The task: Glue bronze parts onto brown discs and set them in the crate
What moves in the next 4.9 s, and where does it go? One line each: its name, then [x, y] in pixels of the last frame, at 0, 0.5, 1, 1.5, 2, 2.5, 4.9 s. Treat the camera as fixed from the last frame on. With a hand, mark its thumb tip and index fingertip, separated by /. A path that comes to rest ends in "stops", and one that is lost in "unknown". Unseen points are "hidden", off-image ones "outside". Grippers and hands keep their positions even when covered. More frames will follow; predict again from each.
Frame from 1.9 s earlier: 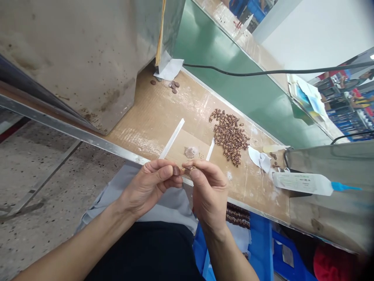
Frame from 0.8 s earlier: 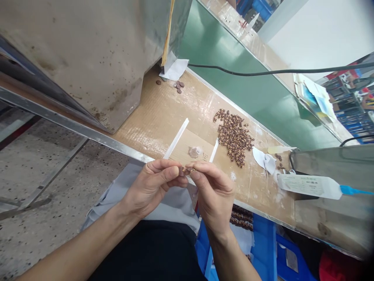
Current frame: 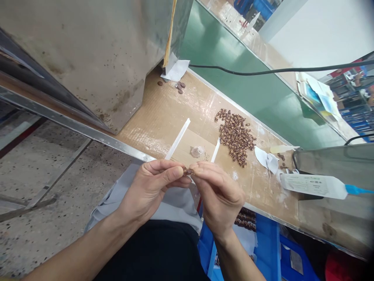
brown oval disc: [185, 170] [191, 170] [231, 165] [230, 163] [233, 165] [233, 202] [241, 225]
small bronze part: [189, 171] [195, 171] hidden hidden hidden [238, 200] hidden
left hand: [187, 169]/[184, 168] [192, 169]/[188, 167] [177, 162]/[177, 159] [179, 161]/[178, 157] [187, 167]/[184, 162] [227, 204]/[229, 213] [199, 200]/[211, 200]
right hand: [194, 175]/[194, 173] [197, 176]/[198, 174] [239, 168]/[234, 165] [236, 168]/[232, 165] [239, 170]/[235, 167] [243, 204]/[243, 199] [244, 230]/[241, 227]

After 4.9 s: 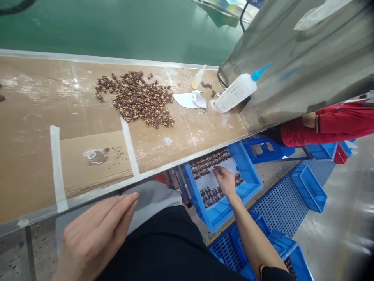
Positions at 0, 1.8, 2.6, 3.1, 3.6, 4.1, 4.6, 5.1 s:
brown oval disc: hidden hidden outside [4, 253] [10, 249] [11, 250] [21, 241] [19, 235]
small bronze part: hidden hidden [89, 164] [71, 167] [68, 170] [69, 167] [67, 169] [63, 166]
right hand: [217, 170]/[215, 169] [159, 147]/[162, 141] [96, 162]/[94, 159] [83, 162]/[70, 168] [80, 165]/[66, 172] [81, 163]/[69, 169] [81, 163]/[64, 171] [80, 160]/[59, 166]

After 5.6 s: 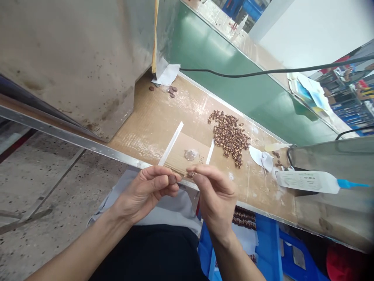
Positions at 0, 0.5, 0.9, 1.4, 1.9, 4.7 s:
brown oval disc: [172, 180] [174, 180] [174, 180] [177, 180] [182, 179] [231, 225]
small bronze part: [191, 173] [182, 179] [181, 179] [183, 179] [185, 179] hidden
left hand: [170, 179]/[172, 176] [174, 179]/[172, 175] [173, 179]/[172, 175] [177, 180]/[175, 176] [182, 179]/[179, 177] unknown
right hand: [195, 175]/[196, 171] [187, 178]/[187, 175] [188, 180]/[187, 177] [190, 182]/[187, 182] [191, 185]/[191, 183] [230, 224]/[231, 224]

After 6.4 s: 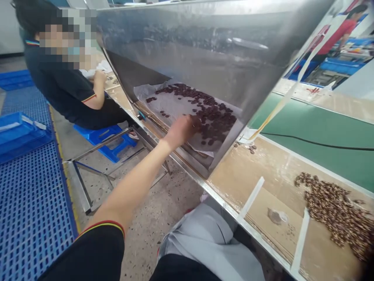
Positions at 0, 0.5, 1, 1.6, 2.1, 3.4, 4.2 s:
small bronze part: hidden hidden [371, 277] [293, 252] [293, 264] [287, 212] [286, 213]

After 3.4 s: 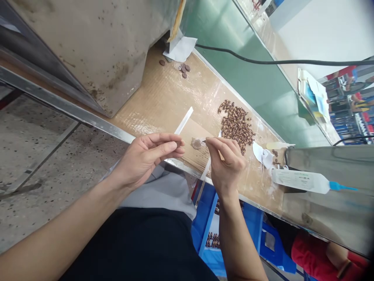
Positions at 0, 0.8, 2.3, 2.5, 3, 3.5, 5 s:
brown oval disc: hidden hidden hidden hidden [186, 153] [194, 159] [199, 160]
small bronze part: [203, 140] [202, 141] [205, 138] [202, 139] [216, 149] [206, 157] [205, 160]
left hand: [181, 144]/[181, 140] [181, 143]/[182, 139] [184, 147]/[185, 146] [184, 147]/[186, 146] [187, 151]/[189, 148] [195, 156]/[192, 155] [202, 158]/[196, 156]
right hand: [212, 142]/[205, 141] [211, 143]/[203, 142] [213, 142]/[206, 140] [211, 142]/[202, 140] [222, 153]/[224, 146] [209, 160]/[211, 154] [209, 166]/[213, 161]

